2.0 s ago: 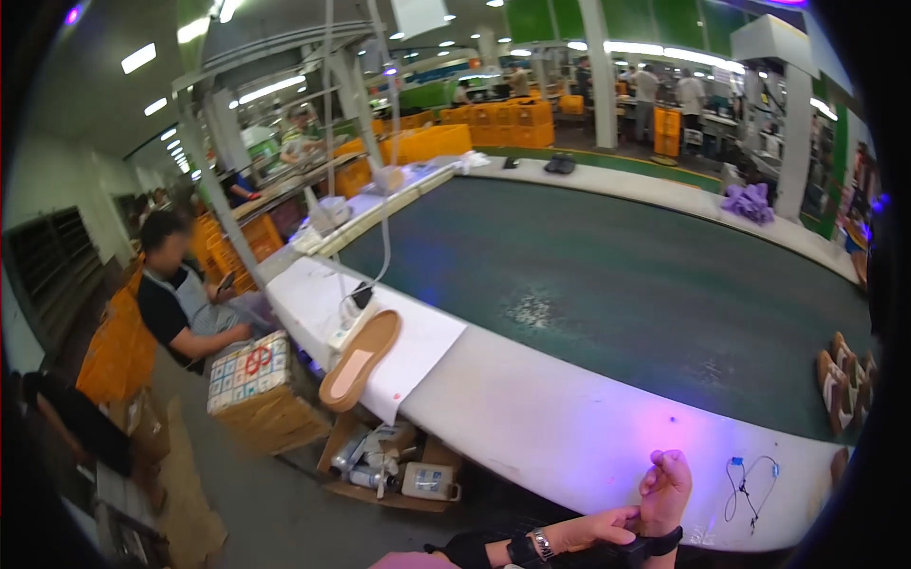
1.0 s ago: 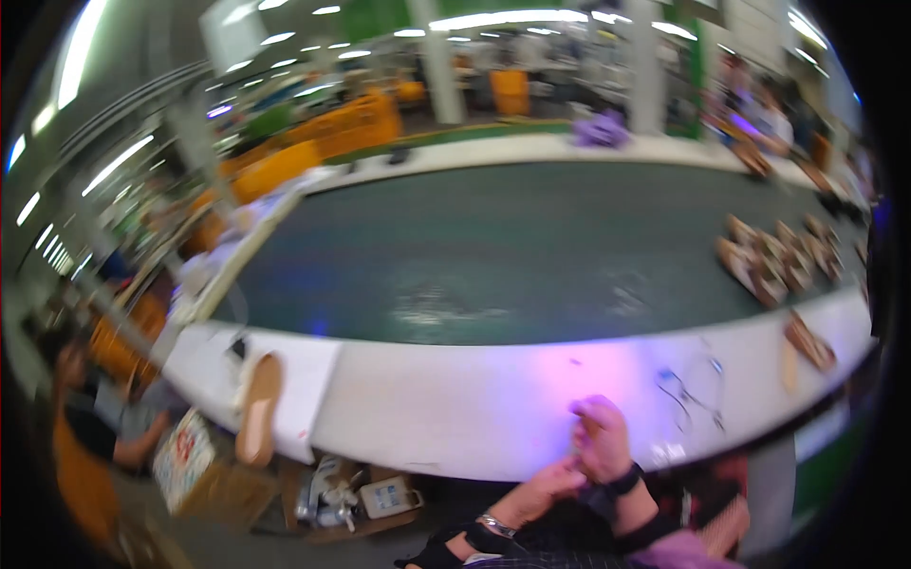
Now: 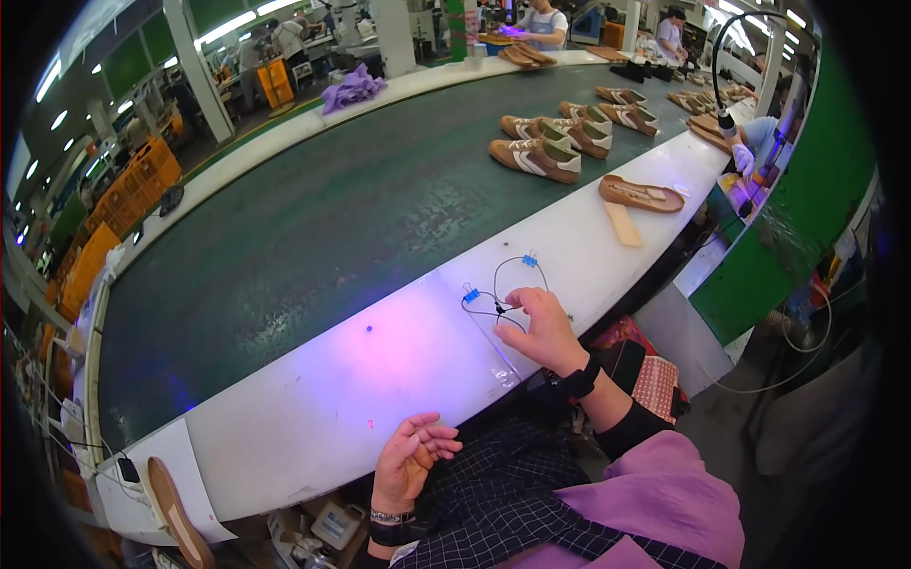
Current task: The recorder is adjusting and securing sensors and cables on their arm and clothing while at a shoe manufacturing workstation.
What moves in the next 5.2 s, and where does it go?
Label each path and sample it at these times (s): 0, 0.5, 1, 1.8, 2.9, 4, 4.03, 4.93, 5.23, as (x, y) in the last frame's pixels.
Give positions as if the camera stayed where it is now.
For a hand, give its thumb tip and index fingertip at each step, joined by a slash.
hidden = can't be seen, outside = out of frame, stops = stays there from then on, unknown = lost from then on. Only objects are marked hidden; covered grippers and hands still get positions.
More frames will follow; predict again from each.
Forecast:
black cord loop with blue binder clip: (484, 307) (481, 311) (474, 308) (422, 431) (395, 398) (343, 420) (319, 440) (254, 485) (265, 491)
left hand: (412, 434)/(434, 415) (394, 438)/(417, 418) (387, 436)/(406, 417) (433, 423)/(440, 399) (380, 436)/(397, 409) (351, 421)/(350, 409) (345, 423)/(342, 409) (303, 427)/(279, 388) (343, 431)/(352, 416)
right hand: (504, 327)/(513, 304) (500, 332)/(506, 316) (502, 313)/(499, 310) (438, 374)/(435, 367) (457, 346)/(408, 338) (381, 387)/(332, 374) (372, 392)/(325, 377) (311, 480)/(282, 468) (307, 481)/(293, 471)

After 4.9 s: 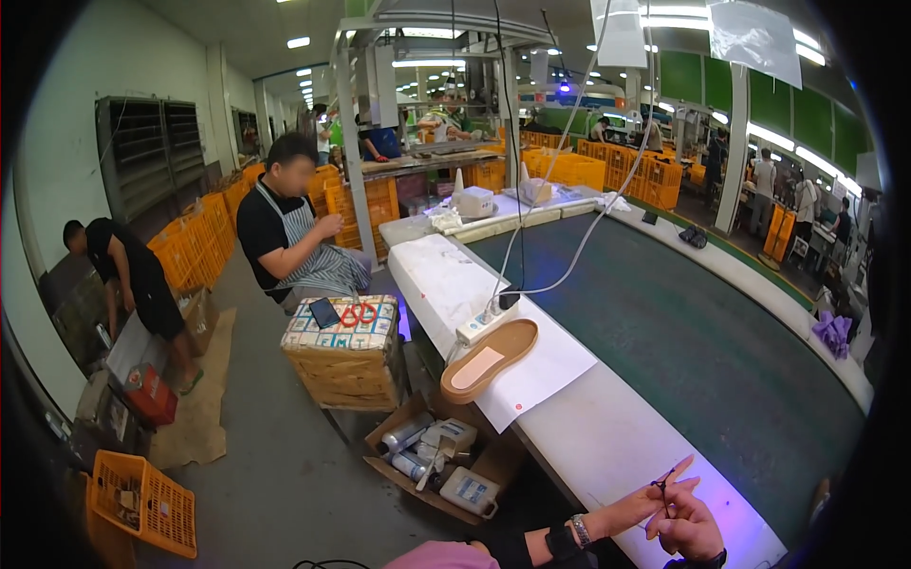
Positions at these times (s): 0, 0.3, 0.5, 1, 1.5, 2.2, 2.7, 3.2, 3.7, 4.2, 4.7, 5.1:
black cord loop with blue binder clip: (665, 486) (661, 496) (658, 509) (664, 473) (668, 471) (623, 523) (670, 534) (661, 519) (652, 504) (643, 488) hidden hidden
left hand: (675, 493)/(690, 459) (670, 521)/(681, 522) (664, 545)/(652, 557) (714, 450)/(721, 443) (754, 433)/(756, 433) (755, 450)/(752, 446) unknown
right hand: (663, 522)/(654, 493) (662, 520)/(650, 501) (664, 531)/(648, 511) (651, 535)/(652, 511) (597, 562)/(610, 551) (566, 561)/(569, 552) outside/(683, 540) (617, 531)/(586, 533) (627, 532)/(606, 538) (631, 539)/(629, 528) (584, 456)/(583, 429) (589, 455)/(593, 467)

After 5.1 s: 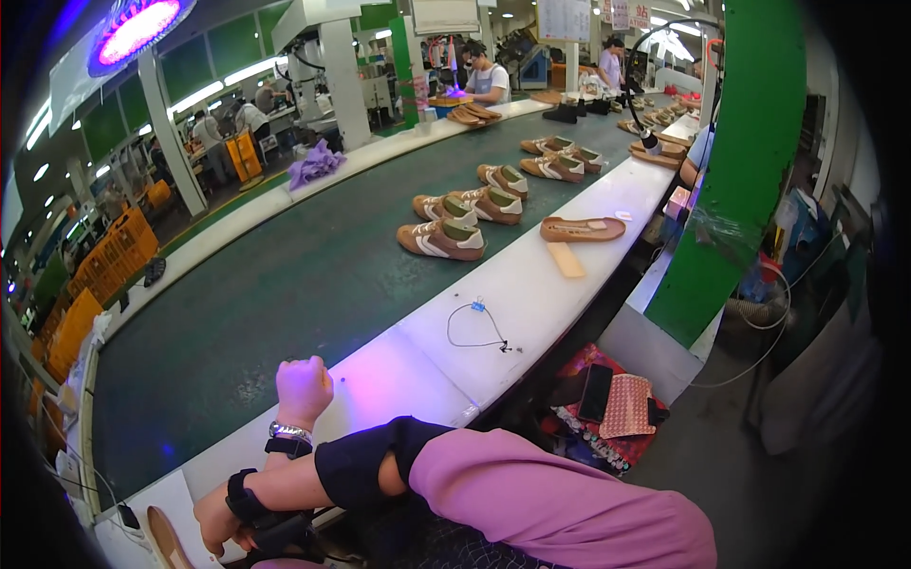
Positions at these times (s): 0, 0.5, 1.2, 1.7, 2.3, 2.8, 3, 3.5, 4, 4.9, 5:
left hand: (322, 371)/(317, 374) (337, 373)/(332, 373) (155, 309)/(166, 311) (152, 298)/(162, 300) (181, 384)/(182, 385) (210, 407)/(210, 404) (218, 404)/(219, 400) (248, 403)/(250, 407) (257, 411)/(257, 412) (195, 370)/(201, 374) (188, 366)/(195, 371)
right hand: (223, 554)/(240, 548) outside (297, 526)/(310, 535) (277, 540)/(277, 549) outside/(227, 563) outside outside outside/(172, 553) outside outside outside

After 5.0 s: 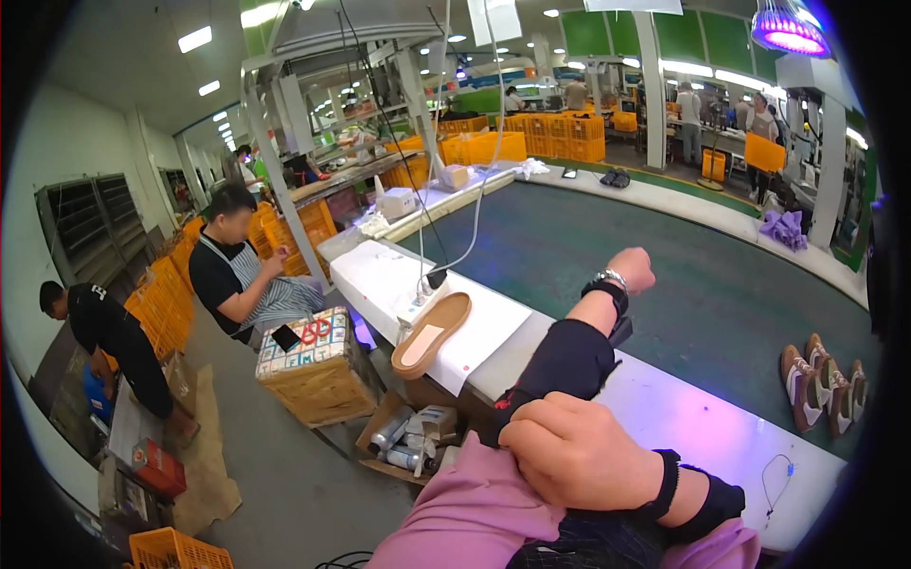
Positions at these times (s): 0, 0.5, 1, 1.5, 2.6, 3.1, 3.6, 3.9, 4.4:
black cord loop with blue binder clip: hidden (519, 370) (522, 374) (508, 368) (517, 452) (485, 464) (492, 474) (538, 485) (436, 459)
left hand: (642, 277)/(641, 285) (599, 279)/(595, 284) (605, 233)/(600, 239) (608, 245)/(604, 252) (615, 200)/(608, 204) (645, 177)/(637, 186) (658, 232)/(648, 233) (666, 326)/(659, 328) (709, 403)/(710, 402)
right hand: (525, 455)/(521, 440) (560, 430)/(554, 405) (542, 466)/(545, 454) (545, 394)/(552, 377) (544, 468)/(533, 462) (505, 463)/(497, 461) (555, 500)/(557, 479) (576, 534)/(552, 530) (430, 486)/(413, 481)

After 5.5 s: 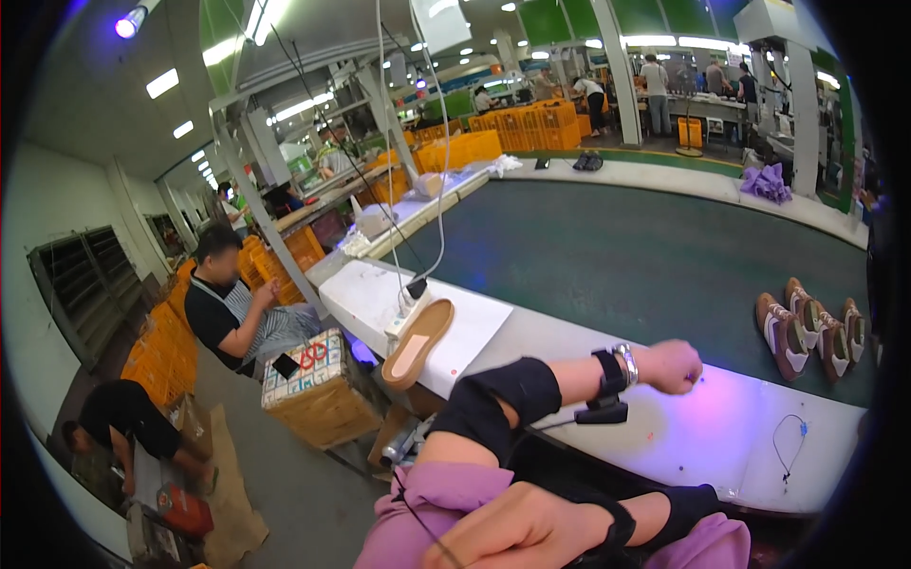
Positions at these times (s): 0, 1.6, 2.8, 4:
black cord loop with blue binder clip: (424, 523) (428, 522) (465, 547) (451, 538)
left hand: (684, 384)/(686, 385) (845, 324)/(839, 315) (774, 263)/(767, 269) (714, 324)/(714, 327)
right hand: outside (427, 497)/(378, 488) (514, 524)/(492, 530) outside/(496, 552)

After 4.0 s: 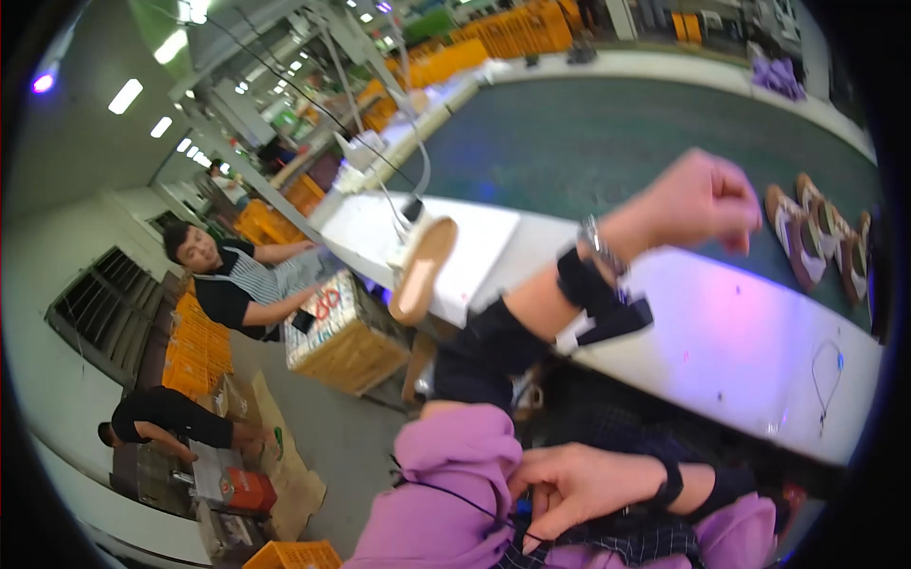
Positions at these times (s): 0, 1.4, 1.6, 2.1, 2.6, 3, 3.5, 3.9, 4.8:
black cord loop with blue binder clip: (458, 496) (444, 494) (440, 488) (441, 497) (437, 499) (432, 501) (442, 499) (439, 506) (443, 511)
left hand: (753, 220)/(752, 224) (660, 242)/(666, 251) (640, 219)/(648, 228) (630, 213)/(637, 222) (632, 221)/(639, 231) (626, 222)/(634, 233) (626, 233)/(635, 243) (635, 228)/(644, 240) (638, 234)/(647, 245)
right hand: (531, 539)/(511, 508) (498, 501)/(482, 496) (500, 484)/(481, 485) (498, 488)/(490, 508) (509, 511)/(503, 509) (503, 514)/(485, 507) (513, 523)/(490, 512) (508, 519)/(487, 515) (509, 516)/(505, 511)

